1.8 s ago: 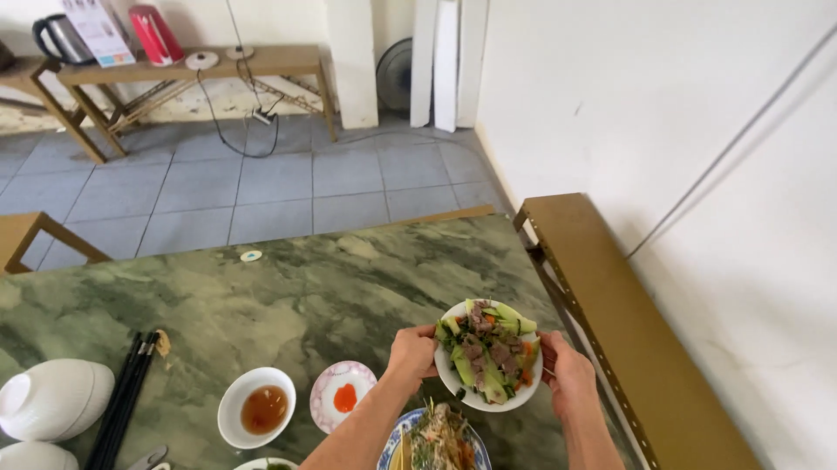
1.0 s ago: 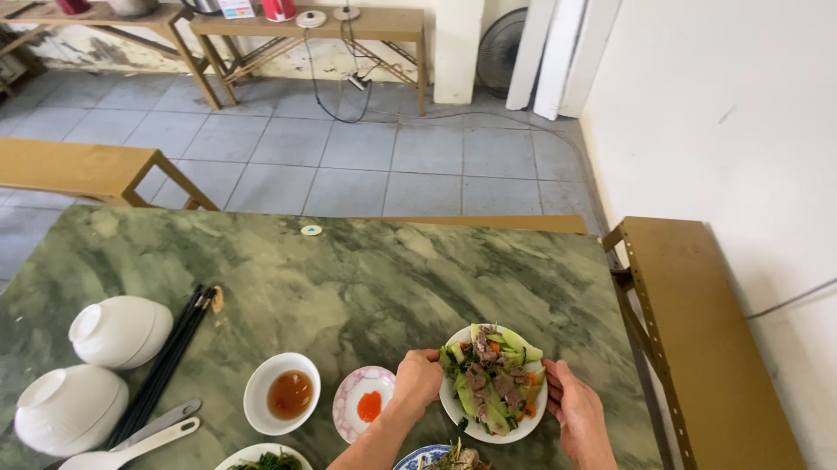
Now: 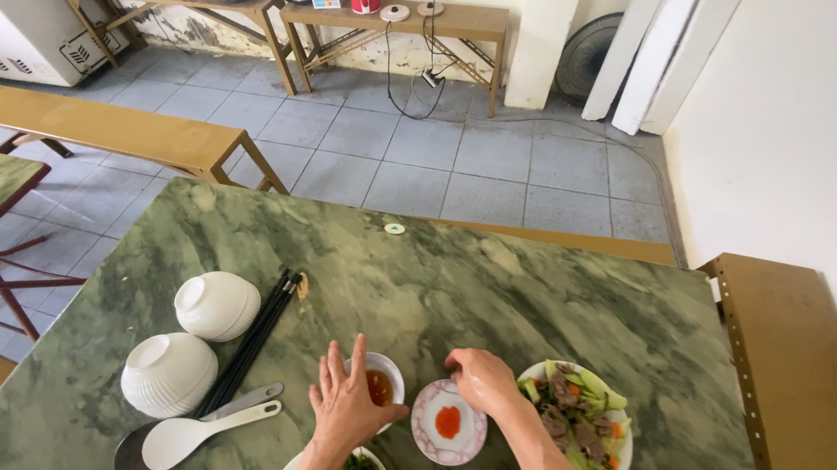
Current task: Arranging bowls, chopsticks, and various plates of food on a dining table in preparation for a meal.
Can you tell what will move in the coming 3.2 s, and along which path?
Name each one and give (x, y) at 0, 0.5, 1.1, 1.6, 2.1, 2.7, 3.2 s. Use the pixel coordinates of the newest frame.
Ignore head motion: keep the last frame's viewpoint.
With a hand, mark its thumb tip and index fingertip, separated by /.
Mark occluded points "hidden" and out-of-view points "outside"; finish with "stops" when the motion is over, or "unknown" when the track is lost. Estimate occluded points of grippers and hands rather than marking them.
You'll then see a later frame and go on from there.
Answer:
white bowl of brown dipping sauce: (374, 389) (379, 378) (452, 384) (451, 433) (439, 442) stops
pink-rimmed saucer of chili sauce: (449, 422) (439, 351) (467, 315) (472, 319) (463, 316) stops
white plate of leafy greens: (356, 461) (356, 461) (356, 461) (356, 461) (356, 461) (337, 436) (328, 356)
left hand: (407, 409)/(360, 338) (410, 413)/(380, 340) (476, 425)/(454, 348) (447, 411)/(458, 404) (357, 444)/(325, 404) (299, 459)/(293, 431) (277, 341)/(291, 352)
right hand: (458, 370)/(449, 369) (467, 328)/(462, 331) (502, 317)/(499, 314) (510, 312)/(511, 308) (392, 368)/(391, 373) (354, 353)/(361, 394) (376, 285)/(373, 308)

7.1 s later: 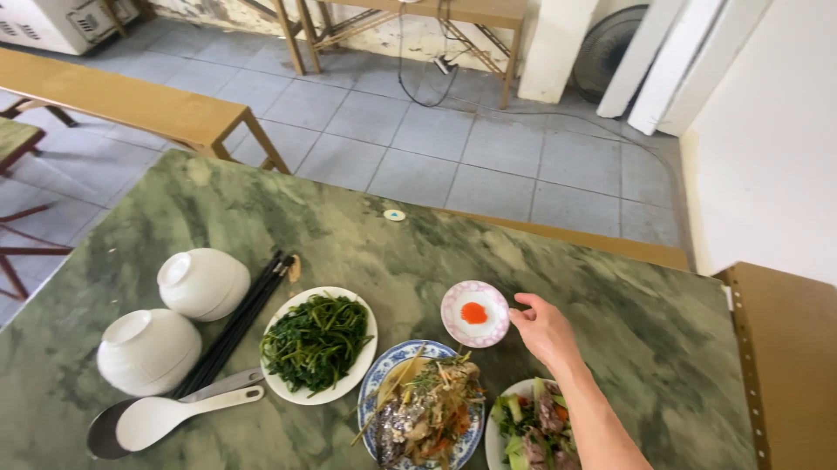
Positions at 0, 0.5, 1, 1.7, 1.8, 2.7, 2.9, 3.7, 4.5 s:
pink-rimmed saucer of chili sauce: (475, 313) (495, 340) (505, 349) stops
white ribbed rice bowl: (200, 283) (200, 283) (200, 283) (200, 283) (200, 283) (197, 274) (193, 264) (353, 237) (360, 259)
right hand: (508, 314)/(514, 302) (529, 337)/(519, 319) (542, 294)/(542, 283) (245, 269)/(270, 274) (231, 263)/(267, 276) (174, 268)/(240, 269) (168, 260)/(226, 262) (378, 268)/(400, 230) (365, 249)/(377, 252)

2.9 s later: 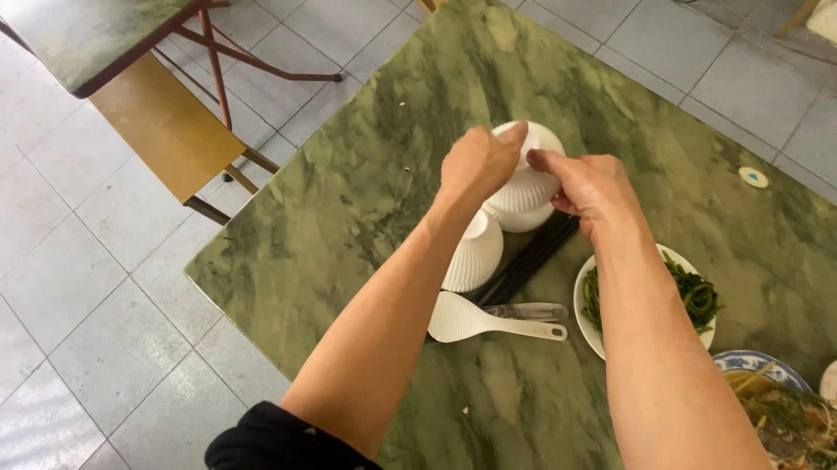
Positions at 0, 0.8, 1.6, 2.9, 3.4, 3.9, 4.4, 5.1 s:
white ribbed rice bowl: (523, 167) (761, 212) (726, 234) stops
white ribbed rice bowl: (523, 217) (523, 217) (523, 217) outside outside outside outside outside
left hand: (529, 128)/(495, 153) (705, 194)/(712, 162) (605, 157)/(593, 124) outside outside outside (639, 189)/(634, 153) (454, 214)/(438, 209)
right hand: (521, 160)/(552, 176) (795, 271)/(821, 224) (772, 235)/(755, 235) outside outside outside (747, 305)/(739, 282) (463, 249)/(481, 263)

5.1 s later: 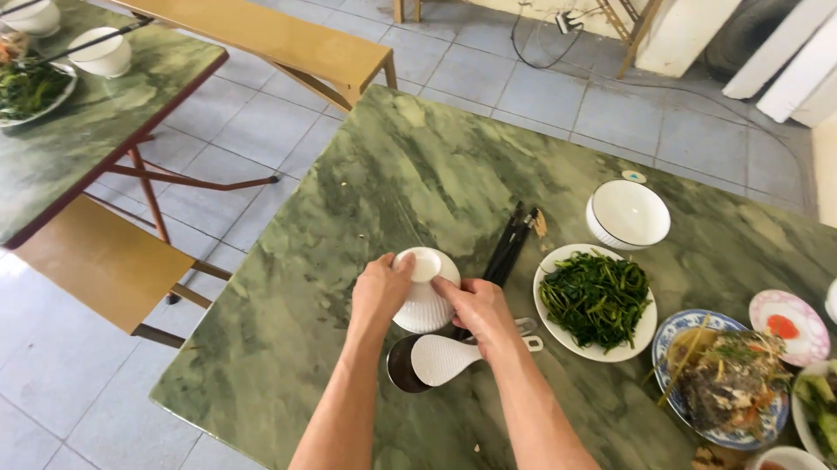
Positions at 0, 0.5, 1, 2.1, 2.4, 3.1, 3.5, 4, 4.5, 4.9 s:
white ribbed rice bowl: (422, 287) (422, 273) (582, 362) (621, 406) stops
white ribbed rice bowl: hidden (438, 305) (438, 305) (438, 305) (438, 305) (425, 283) (412, 277) (461, 284) outside outside
left hand: (412, 258)/(396, 260) (398, 249)/(383, 247) (548, 307)/(541, 325) (552, 360)/(546, 339) (403, 264)/(383, 250) (422, 251)/(400, 258) (396, 243)/(398, 257) (393, 211)/(431, 244) outside outside
right hand: (428, 282)/(448, 294) (432, 272)/(459, 267) (586, 411)/(573, 388) (631, 445)/(670, 368) (530, 354)/(551, 292) (447, 313)/(464, 275) (442, 278)/(460, 250) (476, 303)/(498, 245) outside outside

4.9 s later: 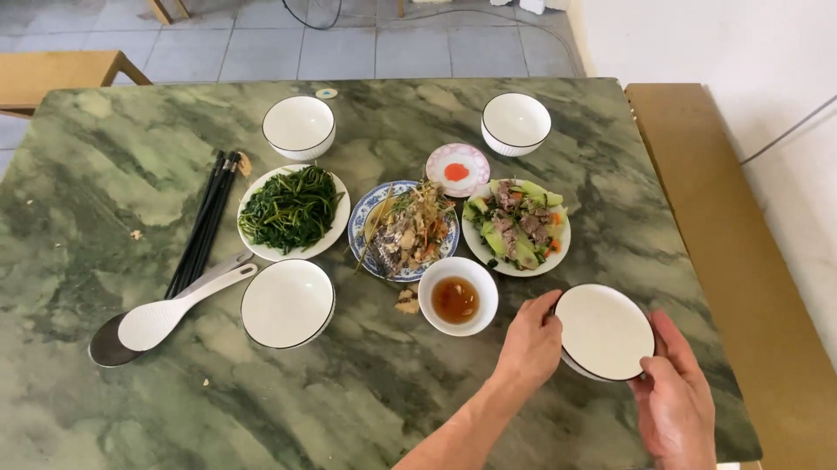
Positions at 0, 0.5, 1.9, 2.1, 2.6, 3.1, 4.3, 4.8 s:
pair of black chopsticks: (207, 225) (207, 225) (237, 223) (224, 221) (227, 220) (251, 222) (250, 143) (325, 152)
pair of black chopsticks: hidden hidden (243, 230) (229, 230) (231, 227) (236, 235) (273, 178) (322, 187)
pair of black chopsticks: hidden hidden (224, 228) (207, 225) (209, 223) (221, 227) (248, 161) (302, 170)
left hand: (549, 315)/(558, 294) (564, 320)/(550, 291) (232, 245)/(224, 242) (217, 237)/(220, 239) (216, 237)/(220, 238) (239, 229)/(233, 236) (268, 179)/(272, 173) (331, 167)/(328, 173)
right hand: (647, 361)/(655, 319) (640, 357)/(650, 327) (264, 241)/(265, 239) (236, 231)/(240, 231) (230, 225)/(248, 233) (246, 223)/(260, 228) (241, 133)/(266, 137) (313, 149)/(326, 144)

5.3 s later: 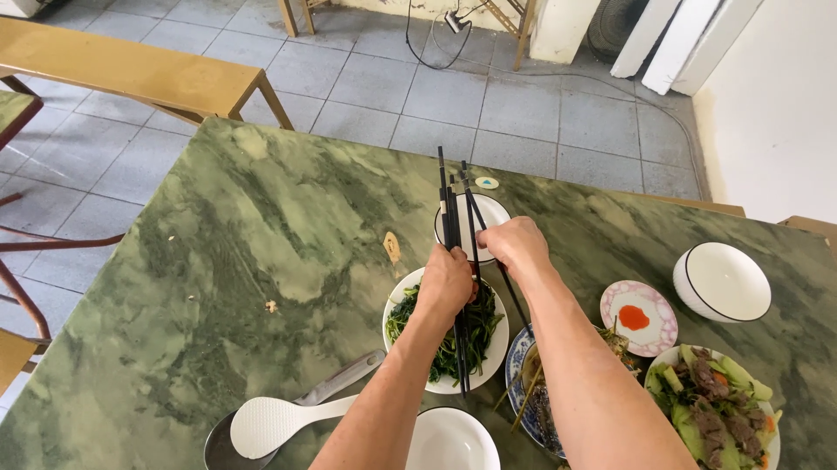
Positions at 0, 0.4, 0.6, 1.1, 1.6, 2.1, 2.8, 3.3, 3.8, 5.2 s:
pair of black chopsticks: (458, 279) (463, 284) (458, 283) (395, 253) (359, 310) (384, 304) (679, 303) (702, 304) (712, 299) hidden
pair of black chopsticks: (451, 266) (457, 271) (451, 269) (373, 267) (334, 297) (333, 313) (333, 313) (333, 313) (333, 313) (353, 309)
left hand: (472, 280)/(457, 283) (470, 277)/(465, 271) (453, 254)/(460, 264) (381, 251)/(388, 251) (339, 312)/(331, 314) (362, 283)/(367, 301) (694, 312)/(680, 299) (708, 285)/(691, 294) (711, 298)/(693, 291) (364, 322)/(360, 329)
right hand: (478, 248)/(494, 246) (486, 233)/(492, 240) (487, 234)/(489, 243) (379, 231)/(392, 238) (352, 268)/(365, 278) (384, 257)/(394, 266) (680, 269)/(683, 272) (702, 279)/(708, 282) (730, 297)/(720, 294) (360, 262)/(362, 265)

